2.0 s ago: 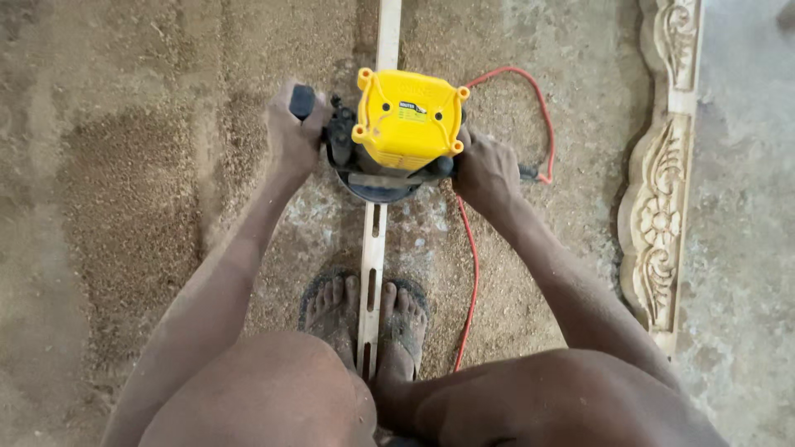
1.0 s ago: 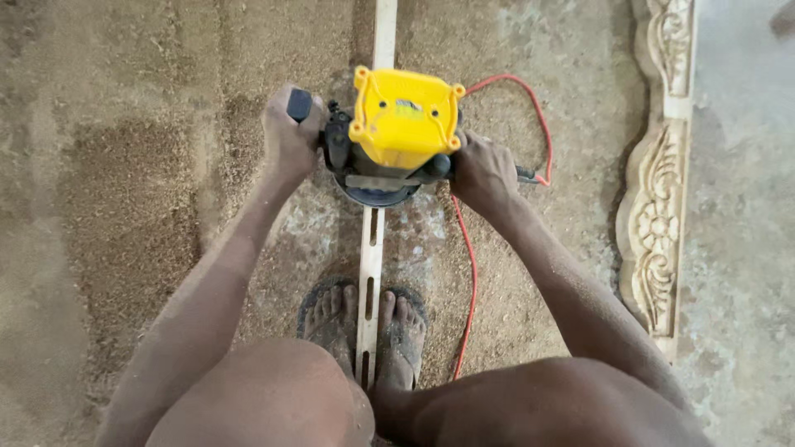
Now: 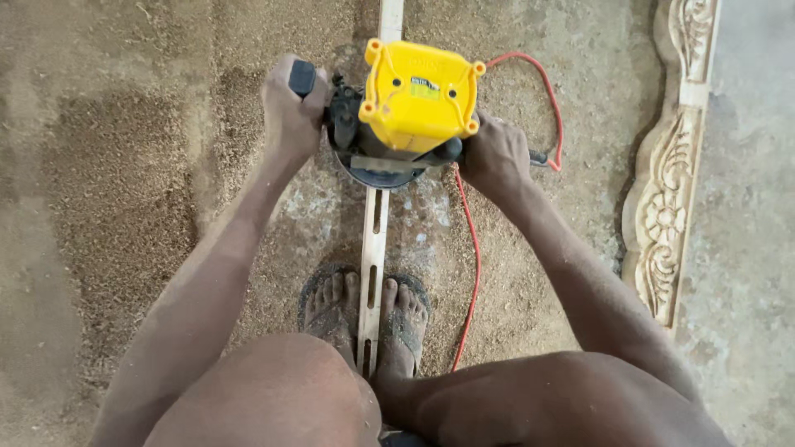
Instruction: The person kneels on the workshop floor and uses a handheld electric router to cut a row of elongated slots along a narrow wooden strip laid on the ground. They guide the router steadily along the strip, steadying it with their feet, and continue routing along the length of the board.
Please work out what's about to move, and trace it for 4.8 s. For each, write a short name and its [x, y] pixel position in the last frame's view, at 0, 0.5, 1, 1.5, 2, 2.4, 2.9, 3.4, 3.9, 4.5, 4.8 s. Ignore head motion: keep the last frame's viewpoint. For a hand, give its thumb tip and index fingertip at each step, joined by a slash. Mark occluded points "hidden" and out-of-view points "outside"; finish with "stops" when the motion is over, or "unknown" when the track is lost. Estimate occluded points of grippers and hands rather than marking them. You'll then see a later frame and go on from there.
yellow and black electric router: [405, 115] [404, 116] [406, 111] [405, 107] [406, 103] [405, 108] [404, 103] [404, 93] [404, 99] [404, 72] [404, 73]
left hand: [322, 69]/[308, 85] [319, 70]/[309, 85] [324, 57]/[314, 70] [319, 59]/[311, 68] [322, 55]/[310, 70] [319, 57]/[311, 69] [319, 52]/[311, 61] [321, 50]/[307, 63] [319, 56]/[310, 68] [319, 41]/[309, 54] [316, 31]/[308, 42]
right hand: [463, 140]/[465, 122] [469, 137]/[469, 119] [467, 133]/[468, 118] [460, 128]/[460, 117] [463, 132]/[464, 117] [462, 129]/[462, 113] [461, 125]/[461, 113] [461, 126]/[460, 105] [467, 128]/[466, 115] [451, 123]/[464, 97] [457, 107]/[471, 96]

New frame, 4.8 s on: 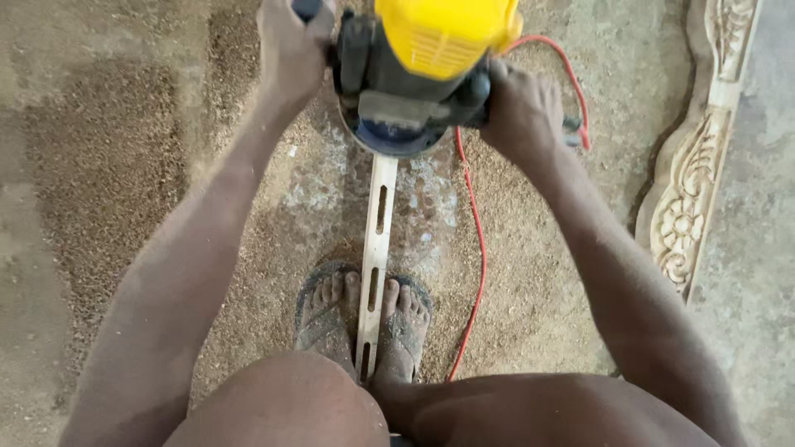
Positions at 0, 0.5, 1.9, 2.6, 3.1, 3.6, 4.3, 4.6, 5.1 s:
yellow and black electric router: [417, 58] [418, 53] [409, 138] [413, 98] [404, 204] [441, 108] [425, 86] stops
narrow slotted wooden strip: [383, 195] [383, 195] [383, 195] [385, 182] [378, 246] stops
left hand: [324, 9]/[315, 21] outside/[317, 18] [333, 76]/[320, 88] [394, 232]/[370, 221] [312, 218]/[298, 211] [356, 75]/[326, 95] [335, 46]/[313, 71] [341, 46]/[312, 73] [325, 50]/[313, 67]
right hand: [473, 98]/[489, 86] [467, 103]/[485, 71] [481, 164]/[476, 134] [477, 140]/[480, 87] [462, 232]/[462, 209] [502, 177]/[492, 120] [484, 145]/[481, 102] [487, 141]/[483, 109] [484, 136]/[485, 111]

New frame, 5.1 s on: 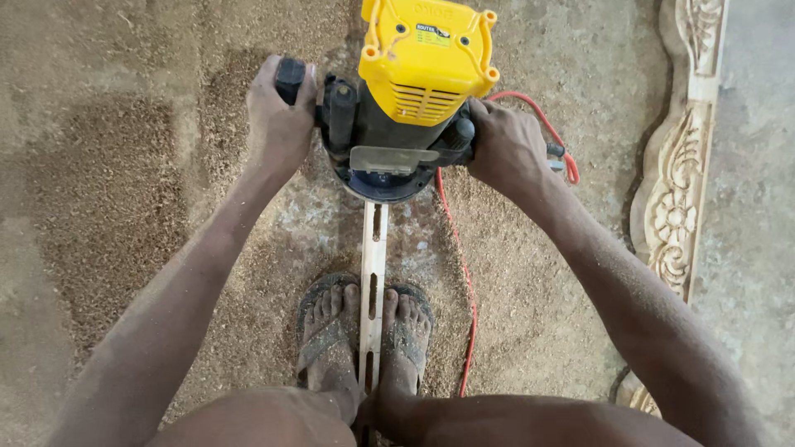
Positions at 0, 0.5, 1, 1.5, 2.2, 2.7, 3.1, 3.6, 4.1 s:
yellow and black electric router: [407, 97] [414, 139] [403, 137] [405, 135] [398, 96] [400, 95] [400, 89] [402, 90] [401, 97]
left hand: [311, 71]/[300, 89] [305, 110]/[299, 107] [316, 93]/[305, 109] [317, 83]/[309, 103] [310, 70]/[307, 84] [312, 66]/[307, 84] [315, 65]/[307, 85] [319, 67]/[310, 84] [315, 59]/[307, 80]
right hand: [471, 143]/[470, 119] [471, 168]/[478, 165] [466, 154]/[462, 138] [468, 155]/[467, 138] [462, 141]/[464, 116] [464, 143]/[467, 126] [459, 143]/[467, 121] [455, 142]/[465, 121] [457, 137]/[462, 116]

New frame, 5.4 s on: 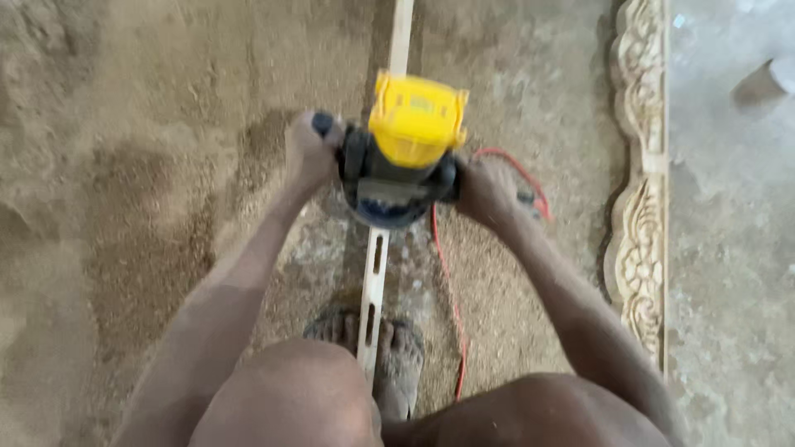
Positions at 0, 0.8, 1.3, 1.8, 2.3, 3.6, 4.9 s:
yellow and black electric router: [405, 149] [404, 172] [406, 166] [403, 161] [401, 172] [409, 137] [408, 140]
left hand: [339, 127]/[332, 138] [340, 130]/[332, 143] [337, 131]/[334, 142] [340, 124]/[333, 136] [342, 124]/[332, 138] [341, 106]/[335, 122] [342, 106]/[335, 116]

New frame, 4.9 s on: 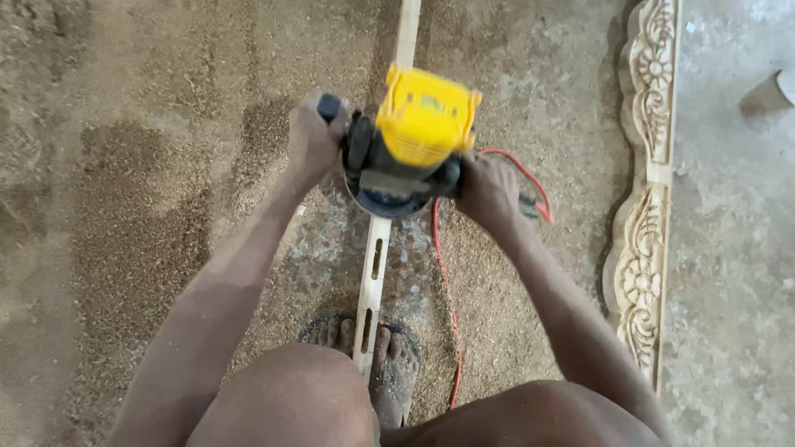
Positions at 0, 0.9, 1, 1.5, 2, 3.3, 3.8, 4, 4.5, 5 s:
yellow and black electric router: [412, 142] [413, 126] [412, 136] [411, 129] [414, 124] [405, 207] [413, 160] [417, 145] [418, 121] [423, 83]
left hand: [346, 103]/[338, 114] [347, 90]/[339, 111] [346, 99]/[339, 117] [348, 91]/[338, 107] [351, 88]/[341, 100] [343, 157]/[333, 169] [350, 120]/[335, 128] [352, 111]/[339, 120] [347, 91]/[338, 107] [352, 61]/[343, 76]
right hand: [449, 177]/[452, 161] [441, 178]/[456, 156] [449, 175]/[456, 158] [445, 171]/[456, 153] [446, 175]/[457, 150] [463, 231]/[458, 209] [467, 189]/[463, 170] [461, 183]/[460, 163] [473, 173]/[463, 137] [467, 142]/[470, 117]

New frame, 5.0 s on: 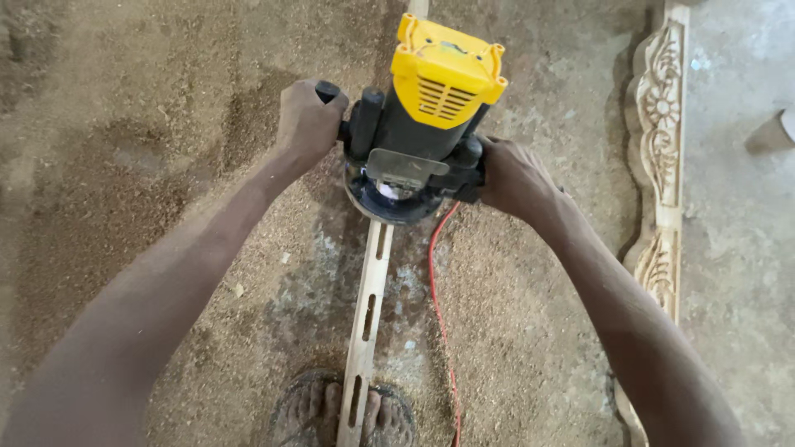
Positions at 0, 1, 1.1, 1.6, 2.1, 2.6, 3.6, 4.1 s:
yellow and black electric router: [421, 122] [421, 133] [422, 135] [415, 132] [412, 131] [417, 116] [414, 134] [409, 153]
left hand: [345, 96]/[335, 111] [340, 100]/[332, 111] [342, 100]/[334, 112] [342, 100]/[331, 113] [337, 101]/[327, 106] [339, 93]/[335, 105] [337, 106]/[328, 113] [337, 117]/[326, 118]
right hand: [468, 185]/[471, 159] [468, 183]/[472, 158] [466, 184]/[474, 159] [462, 175]/[469, 156] [463, 177]/[467, 154] [457, 173]/[477, 143] [465, 172]/[473, 162] [463, 187]/[464, 168]

